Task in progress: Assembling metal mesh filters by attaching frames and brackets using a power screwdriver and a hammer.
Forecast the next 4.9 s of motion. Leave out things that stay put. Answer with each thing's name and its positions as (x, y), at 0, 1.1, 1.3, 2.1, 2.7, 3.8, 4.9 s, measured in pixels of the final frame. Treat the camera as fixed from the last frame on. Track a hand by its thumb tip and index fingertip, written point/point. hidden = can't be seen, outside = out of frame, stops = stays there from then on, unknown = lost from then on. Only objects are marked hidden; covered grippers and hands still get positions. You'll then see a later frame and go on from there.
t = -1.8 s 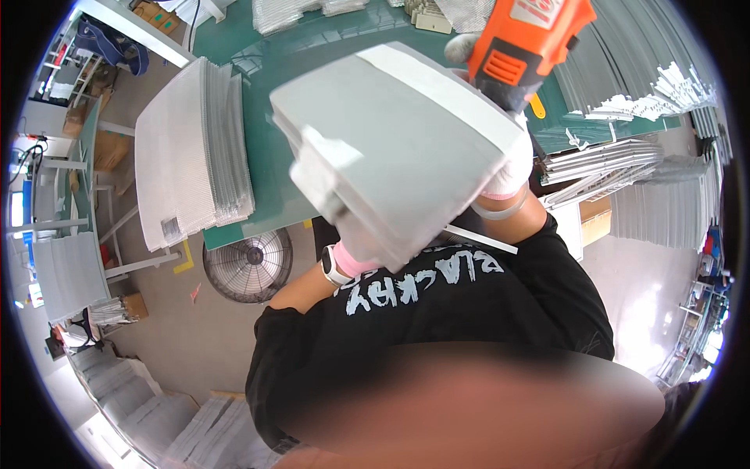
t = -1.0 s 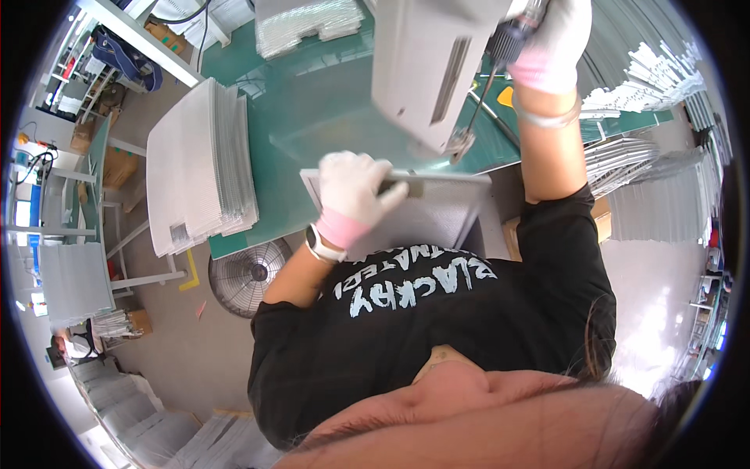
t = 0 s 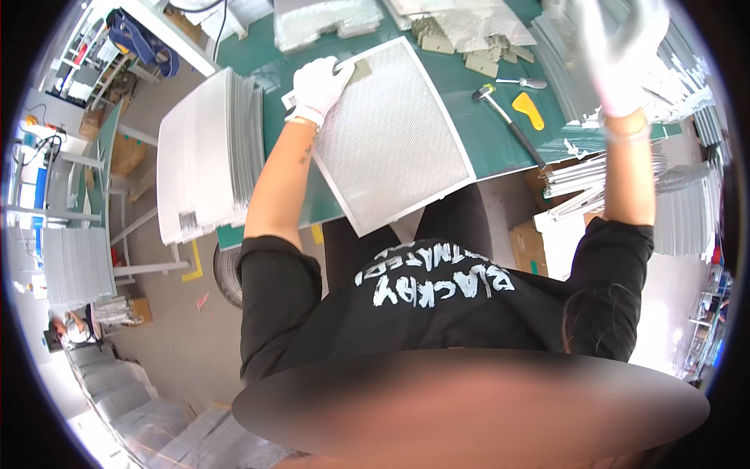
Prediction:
framed metal mesh filter: (387, 135) (575, 274) (567, 256) (563, 245) stops
fine notched mesh sheet: (193, 155) (201, 143) (199, 144) (124, 170) (360, 115) (371, 129) (373, 134)
notched metal mesh sheet: (326, 20) (326, 20) (326, 20) (326, 20) (326, 20) outside outside
left hand: (359, 66)/(341, 69) (213, 183)/(188, 186) (206, 183)/(187, 192) (124, 175)/(122, 182) (388, 210)/(360, 179) (355, 167)/(335, 141) (256, 18)/(248, 8)
right hand: (583, 22)/outside (576, 310)/(574, 312) (569, 293)/(569, 296) (541, 296)/(548, 296) (435, 157)/(435, 131) outside outside

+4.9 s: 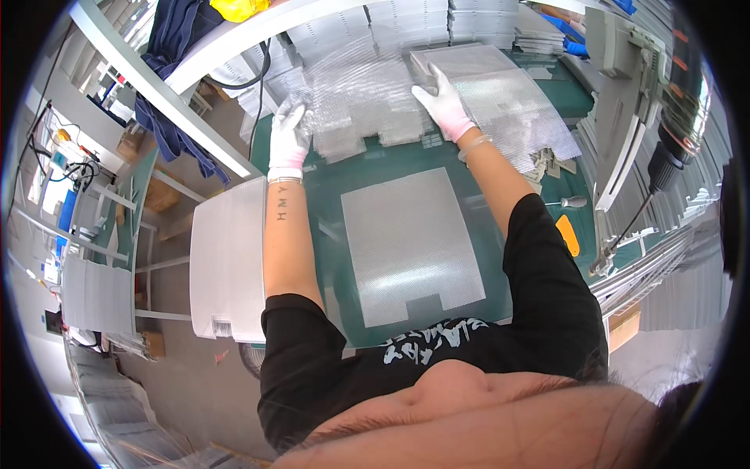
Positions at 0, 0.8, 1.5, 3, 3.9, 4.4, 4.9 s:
notched metal mesh sheet: (361, 94) (396, 140) (411, 240) (411, 250) hidden hidden hidden
notched metal mesh sheet: (516, 115) (516, 115) (516, 115) (403, 160) (408, 233) (409, 232) (412, 228)
left hand: (299, 110)/(291, 96) (350, 190)/(326, 171) (382, 292)/(351, 272) (436, 286)/(432, 248) (388, 278)/(358, 251) (389, 277)/(361, 249) (386, 271)/(359, 246)
right hand: (413, 90)/(430, 62) (450, 172)/(457, 142) (467, 278)/(476, 250) (449, 287)/(480, 242) (462, 269)/(474, 236) stops

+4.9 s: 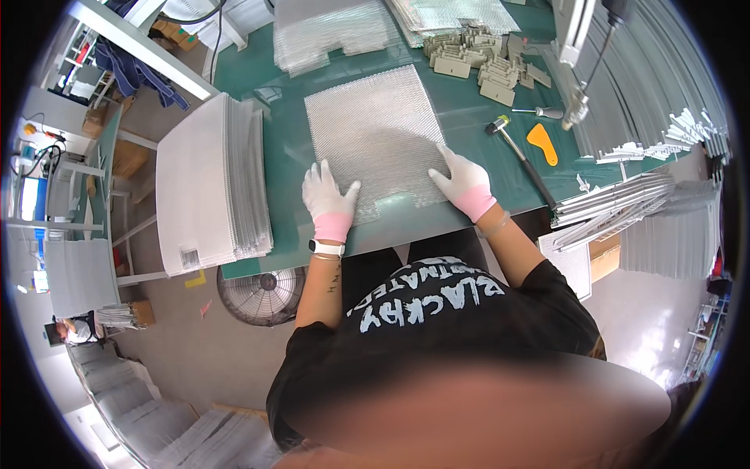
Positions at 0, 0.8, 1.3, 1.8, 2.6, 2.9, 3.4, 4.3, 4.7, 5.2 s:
notched metal mesh sheet: (377, 141) (379, 141) (380, 140) (374, 142) (373, 138) (373, 137) (377, 135) (380, 178) stops
gray plastic latch bracket: hidden hidden hidden hidden hidden hidden hidden (493, 78) (461, 137) (412, 252)
left hand: (353, 184)/(323, 161) (353, 186)/(332, 161) (352, 187)/(320, 163) (343, 187)/(309, 164) (356, 205)/(376, 182) (361, 203)/(385, 186) (363, 203)/(389, 188) (357, 241)/(355, 210) (373, 268)/(377, 262) (341, 259)/(348, 255)
right hand: (433, 174)/(441, 146) (439, 168)/(443, 141) (438, 168)/(449, 132) (437, 169)/(439, 135) (411, 197)/(393, 185) (421, 203)/(403, 196) (419, 211)/(403, 194) (491, 96)/(495, 74) (450, 142)/(452, 134) (420, 248)/(410, 246)

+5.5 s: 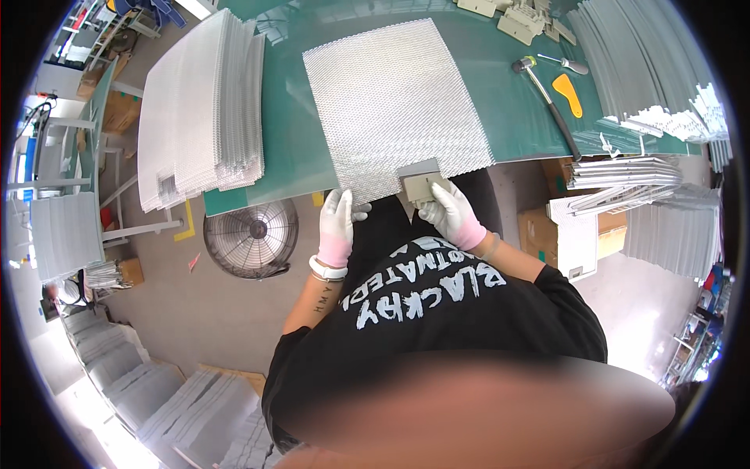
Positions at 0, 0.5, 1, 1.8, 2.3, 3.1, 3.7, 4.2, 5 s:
notched metal mesh sheet: (395, 107) (395, 106) (395, 105) (395, 106) (394, 109) (394, 109) (412, 131) (413, 128) (401, 72)
gray plastic latch bracket: (423, 188) (422, 188) (422, 188) (422, 190) (418, 191) (415, 189) (466, 200) (462, 190) (406, 127)
left hand: (347, 191)/(353, 192) (350, 192)/(356, 191) (353, 192)/(356, 188) (357, 193)/(367, 194) (410, 202)/(412, 188) (403, 258)/(408, 247) (453, 179)/(462, 146) (446, 170)/(456, 143) (438, 232)/(448, 218)
right hand: (434, 183)/(425, 181) (432, 186)/(425, 182) (432, 186)/(426, 182) (428, 186)/(423, 180) (431, 187)/(430, 179) (420, 203)/(411, 194) (468, 179)/(457, 181) (456, 169)/(442, 174) (590, 201)/(576, 207)

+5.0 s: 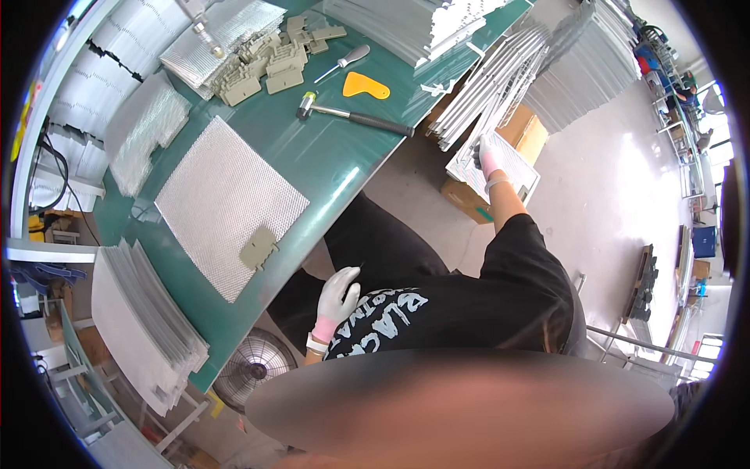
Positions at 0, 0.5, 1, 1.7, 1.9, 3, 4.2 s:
notched metal mesh sheet: (230, 205) (230, 205) (230, 205) (230, 205) (230, 205) (210, 211) (213, 213)
gray plastic latch bracket: (258, 247) (258, 247) (258, 247) (258, 247) (258, 247) (237, 248) (245, 246)
aluminum frame strip: (498, 111) (480, 114) (366, 190) (373, 322) (373, 314) (339, 232) (345, 222)
left hand: (358, 288)/(358, 272) (361, 253)/(365, 244) (308, 240)/(310, 222) (276, 332)/(284, 313) (298, 308)/(275, 298) (264, 195)/(268, 187) (283, 219)/(294, 201)
right hand: (479, 134)/(473, 149) (456, 126)/(449, 139) (349, 294)/(331, 310) (300, 110)/(293, 122) (289, 161)/(285, 169) (317, 215)/(301, 193) (266, 192)/(274, 186)

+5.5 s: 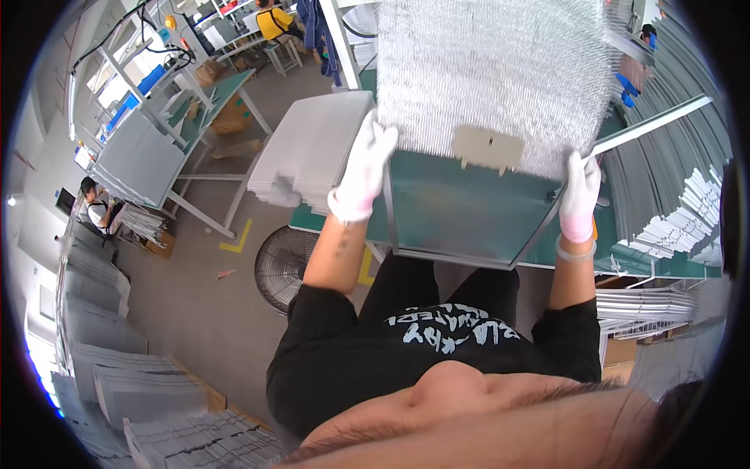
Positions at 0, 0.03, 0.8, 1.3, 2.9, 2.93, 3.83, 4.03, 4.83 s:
notched metal mesh sheet: (492, 70) (494, 61) (483, 120) (478, 157) (474, 158) (474, 161) (484, 268) (482, 272) (496, 196)
gray plastic latch bracket: (489, 148) (488, 137) (472, 194) (469, 214) (468, 212) (469, 214) (470, 220) (468, 222) (482, 194)
aluminum frame strip: (451, 259) (452, 254) (466, 222) (467, 221) (468, 217) (470, 214) (470, 213) (469, 214) (486, 186)
left hand: (397, 130)/(392, 115) (399, 117)/(394, 103) (421, 175)/(422, 157) (415, 160)/(412, 147) (405, 118)/(402, 119) (402, 120)/(400, 123) (415, 246)/(440, 234) (397, 229)/(413, 229) (375, 203)/(416, 205)
right hand: (565, 151)/(569, 161) (566, 139)/(572, 156) (533, 182)/(535, 166) (536, 177)/(537, 166) (528, 203)/(542, 187) (544, 190)/(545, 178) (582, 294)/(564, 294) (585, 296)/(566, 297) (561, 217)/(565, 214)

